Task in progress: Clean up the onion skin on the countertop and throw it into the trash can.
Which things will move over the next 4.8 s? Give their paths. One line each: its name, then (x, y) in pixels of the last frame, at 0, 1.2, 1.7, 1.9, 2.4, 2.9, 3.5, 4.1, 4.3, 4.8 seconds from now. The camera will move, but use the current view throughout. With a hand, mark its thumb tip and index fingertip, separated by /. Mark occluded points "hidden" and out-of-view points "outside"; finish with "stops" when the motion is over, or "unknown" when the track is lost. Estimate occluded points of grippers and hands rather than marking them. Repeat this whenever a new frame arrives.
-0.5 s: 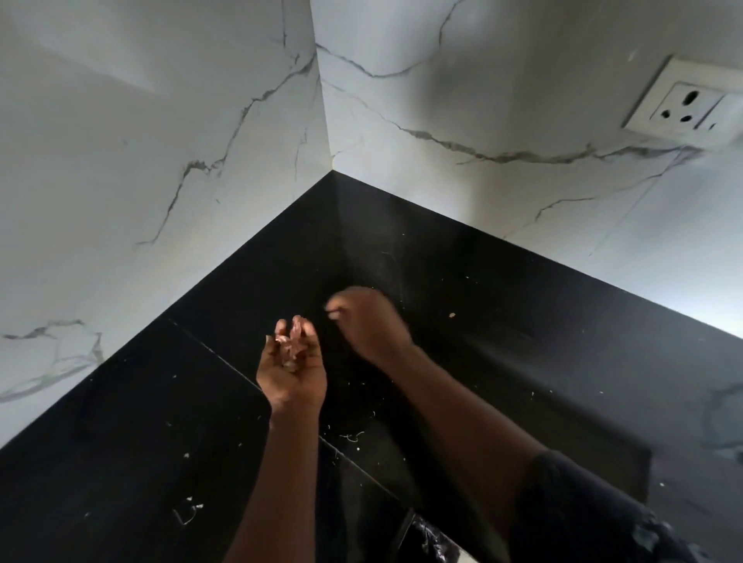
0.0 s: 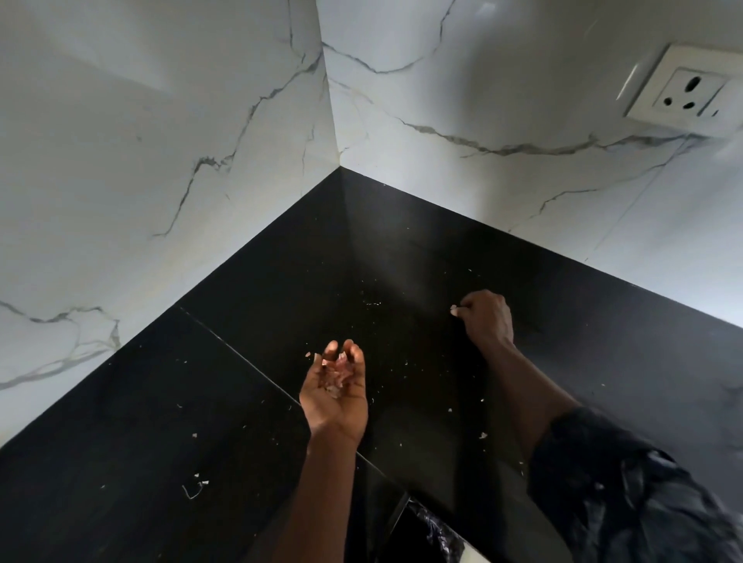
bunch of onion skin scraps: (337, 373) (279, 435) (211, 485) (226, 486) (221, 516) outside outside outside outside outside
left hand: (325, 356)/(341, 345) (265, 414)/(283, 401) (198, 464)/(217, 448) (213, 464)/(233, 449) (209, 493)/(227, 481) outside (206, 562)/(226, 549) outside outside outside
right hand: (459, 313)/(457, 313) (321, 351)/(319, 346) (301, 354)/(306, 353) (270, 393)/(273, 387) (243, 442)/(243, 435) (194, 518)/(182, 518) outside outside outside outside

